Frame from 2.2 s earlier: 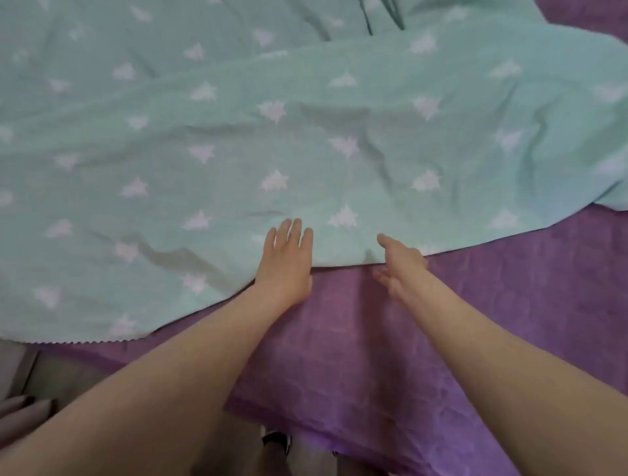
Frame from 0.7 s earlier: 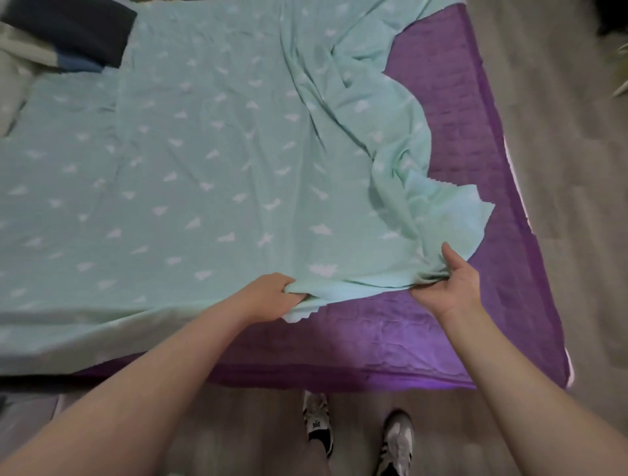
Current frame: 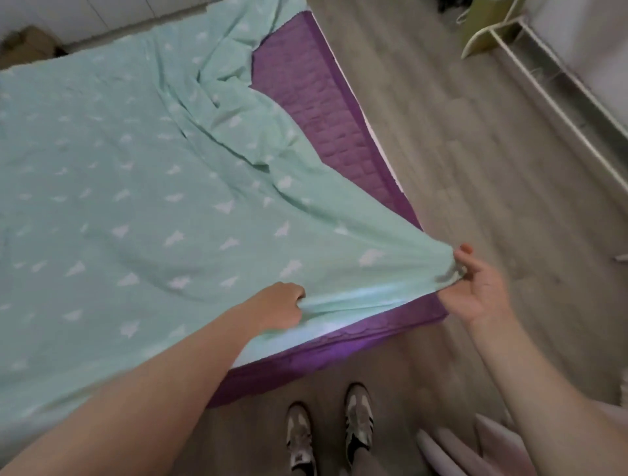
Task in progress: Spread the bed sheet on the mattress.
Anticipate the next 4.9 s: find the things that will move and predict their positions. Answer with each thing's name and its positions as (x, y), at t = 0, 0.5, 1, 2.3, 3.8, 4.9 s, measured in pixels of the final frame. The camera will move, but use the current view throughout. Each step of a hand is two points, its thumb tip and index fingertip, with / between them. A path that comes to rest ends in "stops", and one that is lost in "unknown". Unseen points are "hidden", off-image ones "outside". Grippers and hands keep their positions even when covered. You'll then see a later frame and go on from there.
mint green patterned bed sheet: (147, 196) (255, 223) (234, 211) (294, 218) (350, 204) (159, 183)
left hand: (291, 306)/(298, 306) (370, 342)/(375, 351) (350, 326)/(347, 335) (413, 257)/(398, 272) (463, 257)/(460, 264) (165, 368)/(175, 367)
right hand: (449, 251)/(466, 242) (485, 376)/(486, 364) (430, 362)/(429, 355) (406, 274)/(404, 278) (515, 271)/(516, 268) (200, 353)/(192, 353)

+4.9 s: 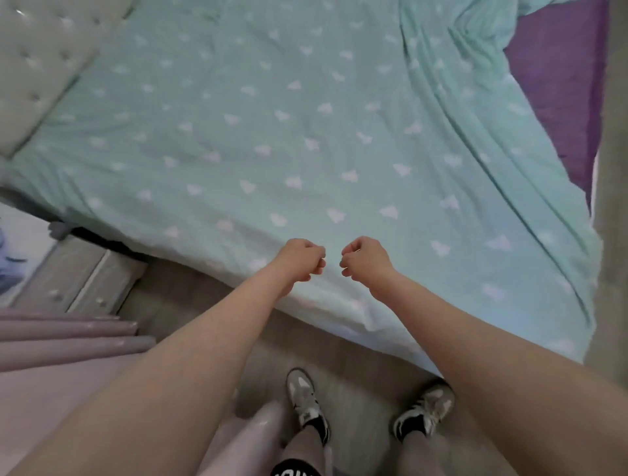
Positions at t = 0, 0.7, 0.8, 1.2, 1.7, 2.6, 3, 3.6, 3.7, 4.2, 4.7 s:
mint green patterned bed sheet: (314, 128) (314, 128) (314, 128) (314, 128) (314, 128) (77, 105) (90, 122) (346, 103) stops
left hand: (321, 253)/(326, 257) (73, 191)/(81, 195) (56, 173)/(63, 177) outside/(12, 128) outside (21, 176)/(27, 185) (28, 190)/(37, 196) outside outside (22, 28)/(18, 27) (252, 111)/(252, 120)
right hand: (350, 261)/(345, 256) (116, 182)/(107, 186) (98, 164)/(87, 166) (33, 110)/(26, 113) outside (48, 172)/(61, 169) (63, 181)/(74, 184) (19, 125)/(16, 126) (6, 99)/(5, 97) (37, 28)/(55, 42) (290, 136)/(290, 130)

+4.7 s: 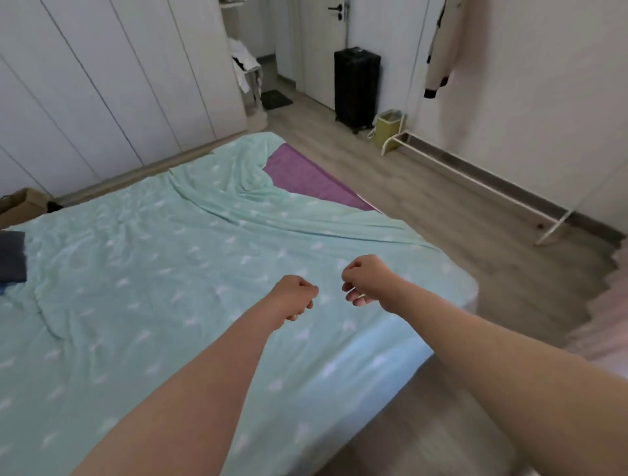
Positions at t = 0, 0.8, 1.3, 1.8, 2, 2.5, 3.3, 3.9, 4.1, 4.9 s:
mint green patterned bed sheet: (186, 285) (186, 285) (186, 285) (186, 285) (186, 285) (186, 285) (186, 285) (351, 268) (347, 258) (338, 250)
left hand: (313, 292)/(313, 297) (418, 182)/(419, 184) (438, 144)/(439, 147) (462, 134)/(466, 136) (451, 139)/(452, 140) (424, 153)/(428, 148) (399, 214)/(396, 223) (396, 208)/(388, 218) (396, 202)/(394, 207) (403, 190)/(403, 193)
right hand: (352, 280)/(346, 279) (458, 176)/(458, 169) (466, 138)/(465, 137) (477, 121)/(479, 117) (464, 126)/(465, 123) (422, 135)/(417, 135) (382, 211)/(376, 211) (384, 201)/(380, 205) (385, 192)/(384, 196) (396, 189)/(398, 196)

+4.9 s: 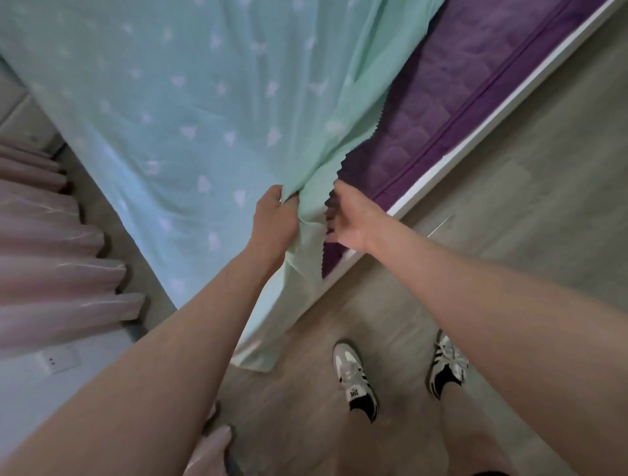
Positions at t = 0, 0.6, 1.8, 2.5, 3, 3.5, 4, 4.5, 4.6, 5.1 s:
mint green patterned bed sheet: (206, 108) (243, 129) (317, 16) (317, 16) (330, 34) outside outside outside outside outside
left hand: (296, 196)/(300, 200) (368, 221)/(364, 220) (524, 71)/(505, 88) (475, 66)/(449, 65) (428, 65)/(429, 70) (495, 29)/(466, 33) outside outside outside outside
right hand: (317, 182)/(306, 195) (415, 219)/(412, 214) (562, 106)/(561, 104) (486, 58)/(481, 55) (448, 53)/(439, 66) (534, 18)/(530, 17) outside outside outside outside

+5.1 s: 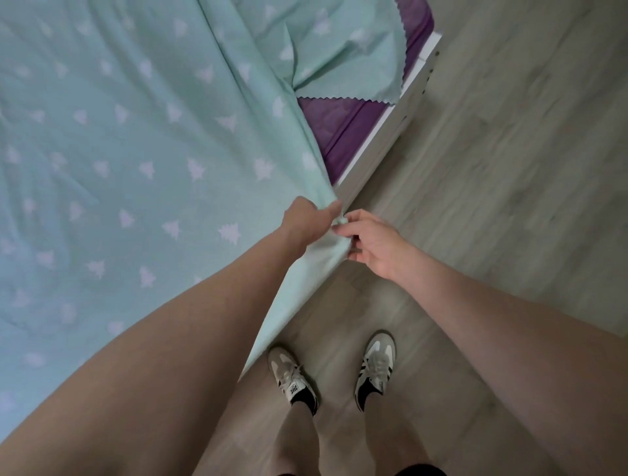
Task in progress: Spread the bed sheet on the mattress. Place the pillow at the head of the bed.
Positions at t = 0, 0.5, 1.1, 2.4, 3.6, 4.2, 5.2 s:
mint green patterned bed sheet: (137, 157) (148, 114) (148, 114) (192, 136) (254, 150) (255, 152) (21, 159)
left hand: (337, 204)/(320, 221) (342, 135)/(343, 152) (326, 5)/(314, 14) outside/(352, 8) (442, 30)/(417, 53) (410, 59)/(414, 72) outside
right hand: (332, 232)/(341, 224) (394, 137)/(391, 141) outside/(393, 13) outside outside (437, 36)/(435, 48) outside

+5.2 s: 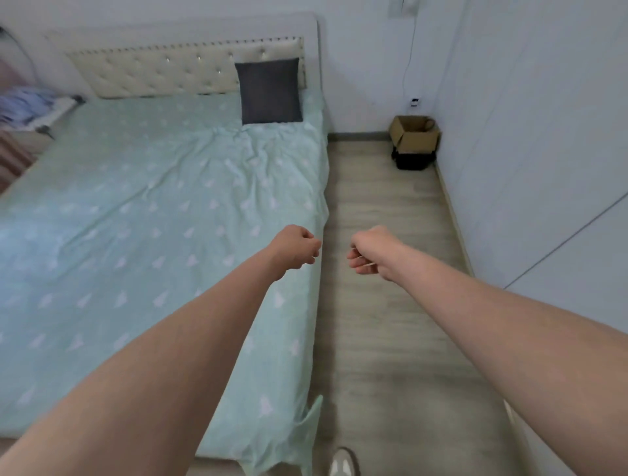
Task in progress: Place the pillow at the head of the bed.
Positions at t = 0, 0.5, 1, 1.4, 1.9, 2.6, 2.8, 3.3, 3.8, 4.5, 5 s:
mint green patterned bed sheet: (167, 216) (167, 216) (167, 216) (167, 216) (167, 216) (167, 216) (167, 216) (167, 216) (167, 216) (167, 216) (268, 126)
dark gray pillow: (269, 91) (269, 91) (269, 91) (269, 91) (269, 91) (271, 102) (271, 107) (240, 107) (201, 100) stops
blue and cream checkered pillow: hidden hidden (271, 58) (271, 58) (271, 58) (271, 58) (271, 58) (271, 58) (265, 97) (259, 134) (259, 134)
left hand: (315, 244)/(315, 252) (335, 127)/(335, 136) (345, 50)/(344, 59) (315, 28)/(316, 34) (277, 25)/(278, 31) (264, 65)/(259, 75) (263, 70)/(261, 80) (235, 51)/(236, 52) (237, 60)/(237, 58) (284, 101)/(277, 108) (302, 127)/(296, 128)
right hand: (354, 245)/(350, 247) (370, 116)/(368, 124) (370, 43)/(366, 50) (331, 22)/(330, 22) (291, 18)/(292, 22) (276, 64)/(279, 59) (274, 66)/(277, 62) (237, 40)/(237, 40) (242, 50)/(244, 47) (300, 93)/(305, 92) (316, 109)/(315, 110)

